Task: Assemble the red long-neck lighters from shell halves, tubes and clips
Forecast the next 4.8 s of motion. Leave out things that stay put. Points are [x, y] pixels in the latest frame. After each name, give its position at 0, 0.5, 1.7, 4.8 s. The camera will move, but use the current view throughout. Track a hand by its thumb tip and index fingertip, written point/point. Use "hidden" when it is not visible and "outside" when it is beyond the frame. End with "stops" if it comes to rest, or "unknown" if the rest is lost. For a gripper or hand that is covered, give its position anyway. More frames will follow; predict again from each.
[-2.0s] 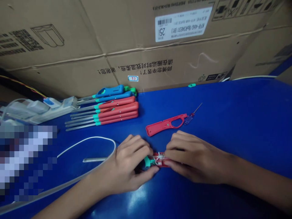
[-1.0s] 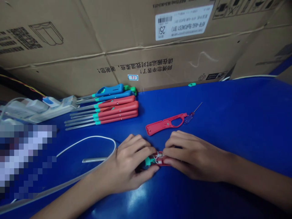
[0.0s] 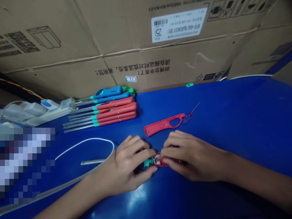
red lighter body with metal tube and green trigger: [151, 162] [151, 162] [165, 151] [174, 156]
left hand: [154, 165]/[158, 157] [154, 165]/[158, 156] [143, 153]/[148, 152] [149, 164]/[158, 157]
right hand: [167, 161]/[164, 163] [170, 164]/[165, 161] [178, 161]/[169, 146] [189, 122]/[186, 121]

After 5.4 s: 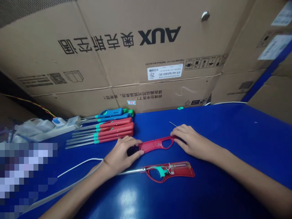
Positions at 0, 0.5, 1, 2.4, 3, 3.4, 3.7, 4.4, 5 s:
red shell half: [156, 144] [158, 145] [132, 140] [171, 168] [170, 167] [170, 168] [169, 168] [169, 168] [167, 167]
left hand: [143, 151]/[144, 145] [142, 156]/[147, 148] [148, 150]/[146, 151] [143, 171]/[145, 170] [141, 170]/[143, 171] [140, 170]/[142, 171] [141, 170]/[143, 171] [141, 170]/[141, 175] [140, 170]/[138, 174]
right hand: [175, 140]/[170, 139] [184, 138]/[178, 137] [164, 155]/[159, 133] unknown

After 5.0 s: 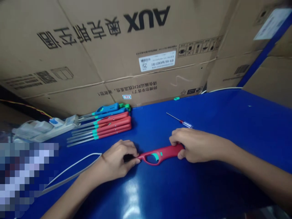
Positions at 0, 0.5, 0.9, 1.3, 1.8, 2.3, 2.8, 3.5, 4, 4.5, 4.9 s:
red lighter body with metal tube and green trigger: [156, 158] [151, 143] [148, 148] [149, 150] [148, 145] [145, 140] [145, 137] [147, 146] [147, 148] [149, 147] [161, 143]
red shell half: [164, 153] [157, 142] [154, 148] [154, 148] [155, 143] [153, 138] [155, 140] [155, 147] [154, 150] [156, 149] [167, 147]
left hand: [139, 158]/[137, 161] [137, 146]/[137, 146] [141, 148]/[141, 151] [145, 153]/[146, 149] [141, 149]/[142, 148] [135, 145]/[138, 142] [135, 145]/[139, 137] [140, 150]/[139, 150] [143, 152]/[142, 150] [140, 150]/[140, 152] [145, 152]/[148, 149]
right hand: [182, 152]/[179, 151] [167, 139]/[163, 137] [160, 149]/[158, 146] [160, 151]/[158, 147] [165, 146]/[161, 140] [166, 139]/[164, 134] [165, 139]/[163, 126] [162, 149]/[159, 145] [161, 152]/[158, 147] [163, 154]/[162, 145] [180, 103]/[178, 99]

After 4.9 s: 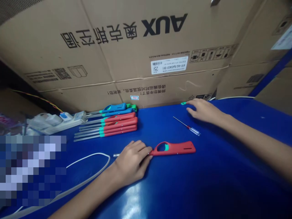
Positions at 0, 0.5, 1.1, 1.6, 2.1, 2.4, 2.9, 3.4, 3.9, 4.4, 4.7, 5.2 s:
red lighter body with metal tube and green trigger: [167, 148] [170, 149] [167, 153] [167, 150] [172, 155] [180, 151] [183, 138] [182, 136] [180, 137] [179, 135] [178, 135] [180, 136]
small green collar clip: [183, 103] [181, 106] [157, 157] [147, 144] [143, 133] [139, 140] [138, 141] [140, 143] [135, 137] [134, 133] [132, 132] [132, 126]
left hand: [151, 156]/[154, 153] [151, 159]/[158, 149] [153, 161]/[158, 149] [152, 159]/[156, 151] [147, 153]/[149, 136] [140, 145]/[143, 136] [135, 142]/[136, 140] [138, 145]/[140, 137] [133, 139]/[135, 136] [132, 136]/[137, 131] [132, 134]/[134, 129] [132, 131]/[130, 124]
right hand: [187, 109]/[185, 105] [181, 107]/[179, 105] [162, 157]/[158, 160] [159, 149]/[155, 149] [167, 160]/[166, 156] [179, 157]/[178, 150] [184, 143]/[178, 142] [181, 138]/[174, 138] [179, 140]/[175, 141] [176, 136]/[171, 135] [173, 137]/[169, 138] [173, 139]/[170, 140]

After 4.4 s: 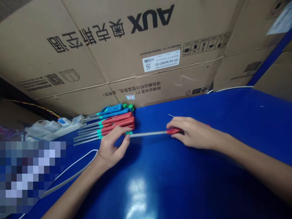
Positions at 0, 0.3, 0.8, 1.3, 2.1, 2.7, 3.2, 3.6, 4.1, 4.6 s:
red lighter body with metal tube and green trigger: [176, 131] [174, 131] [177, 132] [176, 139] [168, 150] [167, 153] [159, 146] [158, 147] [159, 151] [157, 146]
small green collar clip: [129, 133] [127, 132] [125, 126] [128, 131] [142, 143] [148, 150] [140, 143] [140, 145] [141, 149] [139, 143]
left hand: [129, 136]/[133, 130] [128, 134]/[130, 129] [127, 131]/[125, 124] [130, 135]/[126, 126] [145, 150]/[142, 133] [152, 156]/[150, 146] [146, 150]/[144, 142] [144, 151]/[144, 142] [147, 155]/[147, 146] [147, 149]/[145, 141]
right hand: [173, 133]/[168, 132] [170, 134]/[167, 135] [169, 136]/[167, 137] [169, 143]/[167, 144] [157, 162]/[158, 161] [152, 171]/[151, 149] [160, 158]/[158, 152] [160, 154]/[166, 157] [160, 158]/[165, 161] [155, 156]/[151, 148]

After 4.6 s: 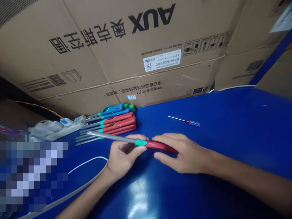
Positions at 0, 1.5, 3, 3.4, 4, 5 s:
red lighter body with metal tube and green trigger: [158, 146] [157, 149] [154, 152] [152, 148] [148, 141] [141, 138]
red shell half: [164, 148] [163, 154] [160, 158] [159, 150] [156, 142] [150, 140]
small green collar clip: [141, 142] [139, 142] [138, 142] [137, 138] [131, 133] [122, 131]
left hand: [149, 148]/[146, 140] [141, 144]/[143, 136] [141, 143]/[146, 142] [139, 139]/[145, 135] [143, 141]/[143, 132] [133, 138]/[133, 138]
right hand: [156, 155]/[153, 148] [155, 157]/[162, 157] [152, 161]/[153, 161] [151, 157]/[151, 154] [156, 152]/[155, 143] [158, 150]/[159, 145]

